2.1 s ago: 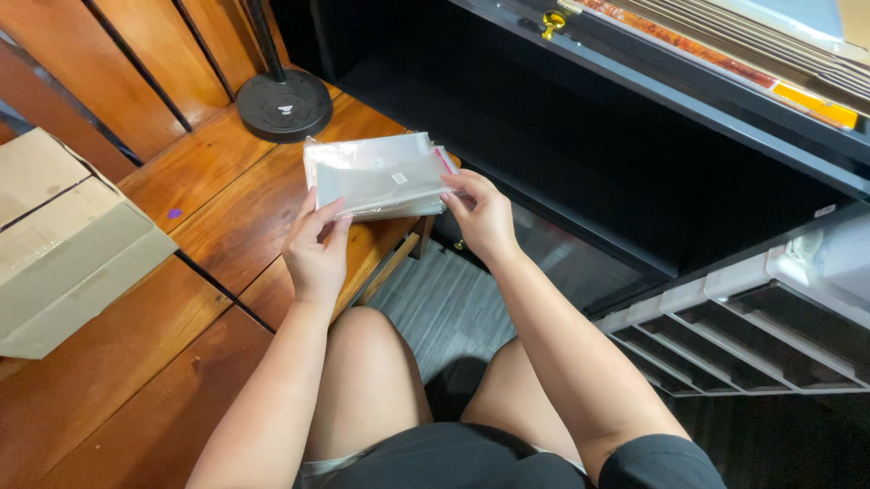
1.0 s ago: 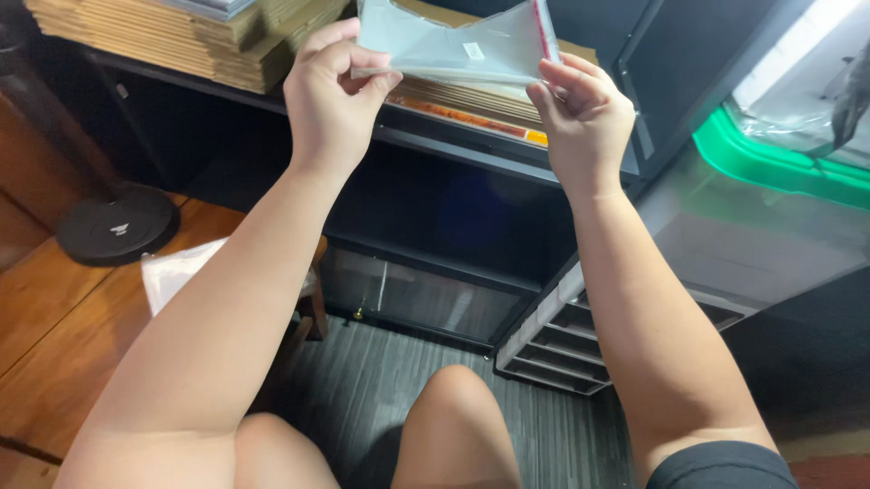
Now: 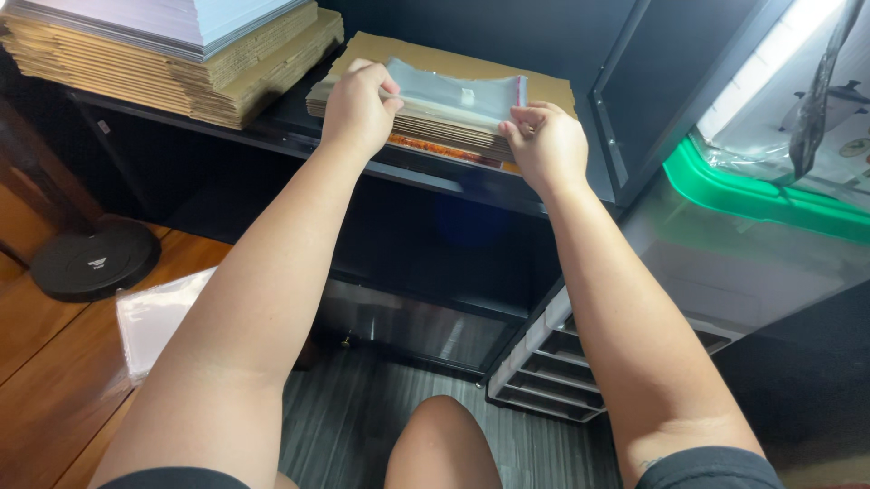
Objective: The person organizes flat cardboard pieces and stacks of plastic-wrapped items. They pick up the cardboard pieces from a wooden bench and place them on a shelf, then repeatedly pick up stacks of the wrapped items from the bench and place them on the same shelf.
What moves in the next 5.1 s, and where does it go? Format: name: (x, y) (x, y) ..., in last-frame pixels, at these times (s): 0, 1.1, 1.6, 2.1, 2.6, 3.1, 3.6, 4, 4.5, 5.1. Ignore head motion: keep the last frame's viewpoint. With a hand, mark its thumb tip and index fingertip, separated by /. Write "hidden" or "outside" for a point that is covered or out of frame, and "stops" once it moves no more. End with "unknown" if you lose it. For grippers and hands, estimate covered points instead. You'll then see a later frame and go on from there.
clear plastic bag pack with red strip: (455, 91) (445, 123) stops
left hand: (396, 99)/(391, 100) (350, 174)/(335, 119) (199, 325)/(176, 307) (184, 365)/(148, 347) (182, 369)/(157, 343) (178, 369)/(158, 343) (177, 371)/(158, 345) (176, 371)/(158, 344) (171, 376)/(159, 345) (173, 370)/(160, 351)
right hand: (503, 124)/(512, 114) (474, 143)/(475, 137) (344, 250)/(340, 249) (279, 323)/(271, 297) (270, 324)/(263, 291) (267, 325)/(263, 295) (272, 323)/(262, 294) (272, 324)/(263, 295) (274, 325)/(264, 298) (284, 327)/(273, 302)

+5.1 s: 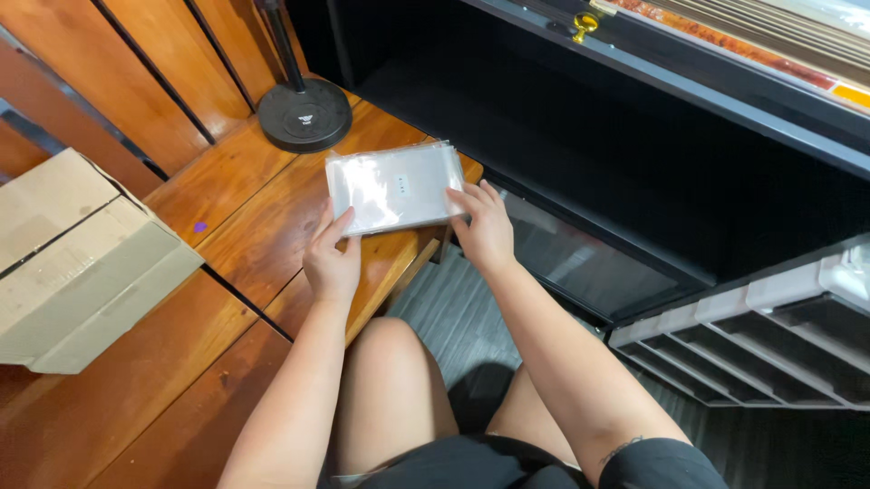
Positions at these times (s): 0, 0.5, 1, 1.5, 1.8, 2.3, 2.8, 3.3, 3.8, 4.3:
clear plastic bag pack with white label: (396, 187) (410, 201) (525, 143) outside outside outside outside outside outside outside
left hand: (357, 232)/(352, 212) (363, 231)/(356, 212) (452, 183)/(438, 158) (650, 5)/outside outside outside outside outside (571, 102)/(575, 98) (379, 213)/(379, 205)
right hand: (454, 219)/(449, 192) (471, 207)/(471, 188) (596, 163)/(609, 137) outside outside outside outside outside/(861, 18) (696, 99)/(708, 89) (516, 201)/(514, 193)

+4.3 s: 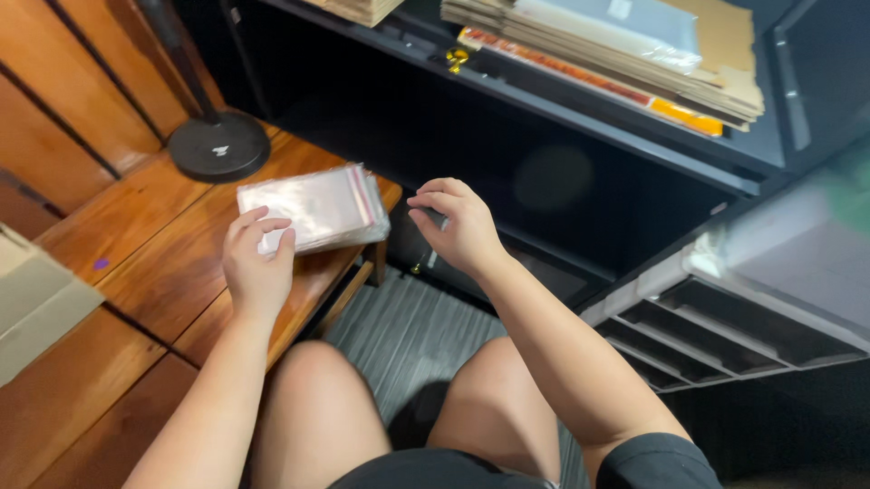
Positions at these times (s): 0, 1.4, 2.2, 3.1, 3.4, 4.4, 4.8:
clear plastic bag pack with red strip and small label: (310, 208) (295, 207) stops
left hand: (288, 233)/(286, 226) (271, 263)/(266, 238) stops
right hand: (413, 212)/(411, 205) (361, 239)/(357, 207) (363, 249)/(355, 210) (364, 251)/(355, 209) (361, 243)/(355, 209) (366, 239)/(355, 209) (374, 235)/(359, 213)

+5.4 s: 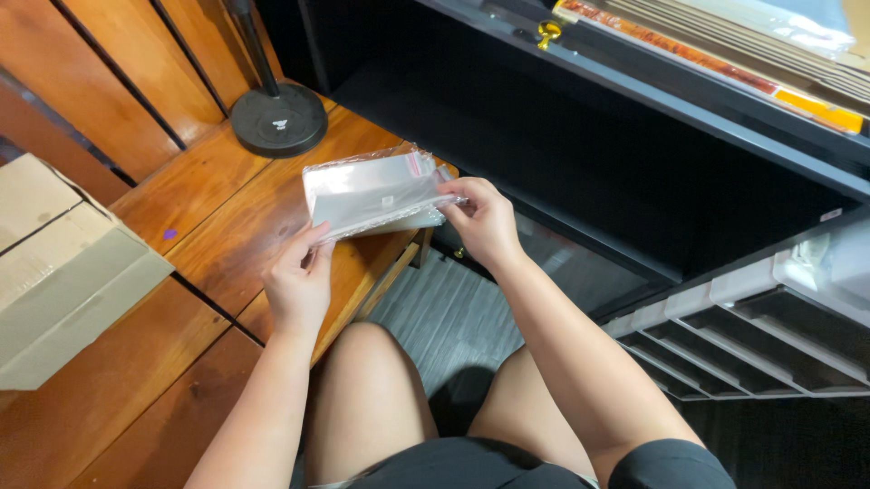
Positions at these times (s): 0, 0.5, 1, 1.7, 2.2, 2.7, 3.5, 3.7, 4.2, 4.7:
clear plastic bag pack with red strip and small label: (381, 204) (518, 135) outside outside outside outside (778, 3) stops
left hand: (330, 240)/(325, 226) (423, 200)/(412, 168) (607, 49)/(596, 20) outside outside outside (450, 204)/(446, 189) (377, 225)/(371, 216) (344, 241)/(321, 214) (335, 243)/(328, 218)
right hand: (442, 203)/(440, 188) (575, 148)/(597, 123) (833, 38)/outside outside (825, 26)/(830, 2) (822, 38)/(817, 12) (569, 140)/(579, 123) (513, 173)/(515, 161) (434, 224)/(434, 198) (418, 228)/(419, 196)

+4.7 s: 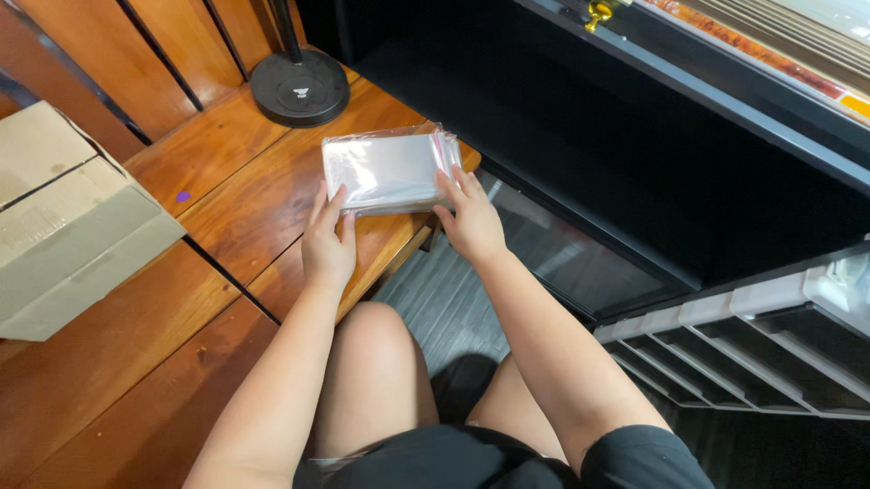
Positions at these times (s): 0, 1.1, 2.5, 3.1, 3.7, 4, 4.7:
clear plastic bag pack with pink strip: (389, 168) (387, 173) (388, 174) (392, 175) (526, 113) (715, 26) outside
left hand: (350, 216)/(344, 189) (347, 219)/(345, 193) (350, 219)/(343, 194) (349, 210)/(343, 193) (428, 155)/(422, 136) (565, 71)/(569, 52) outside
right hand: (435, 208)/(439, 174) (442, 204)/(438, 180) (443, 200)/(440, 186) (451, 189)/(448, 178) (587, 140)/(598, 122) (777, 80)/(808, 54) outside

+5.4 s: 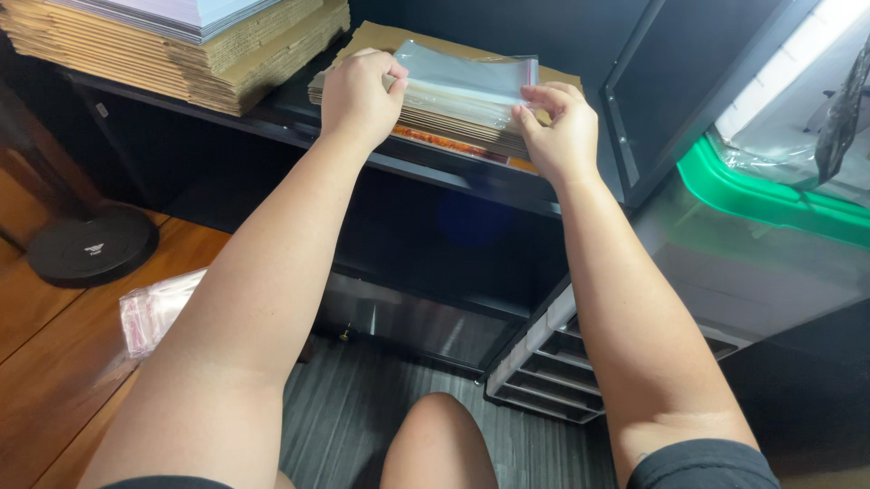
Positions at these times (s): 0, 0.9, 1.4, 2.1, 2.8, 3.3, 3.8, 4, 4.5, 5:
left hand: (399, 80)/(404, 82) (288, 446)/(258, 432) (255, 446)/(251, 443) (257, 446)/(253, 436) (289, 423)/(271, 428) (287, 404)/(283, 406) (174, 349)/(155, 333) (176, 348)/(155, 327) (180, 348)/(165, 328) (185, 348)/(161, 329)
right hand: (517, 105)/(521, 90) (399, 372)/(391, 367) (398, 380)/(396, 372) (399, 385)/(399, 378) (397, 390)/(399, 381) (397, 392)/(399, 383) (296, 315)/(289, 301) (265, 305)/(257, 283) (263, 310)/(260, 288) (271, 314)/(264, 291)

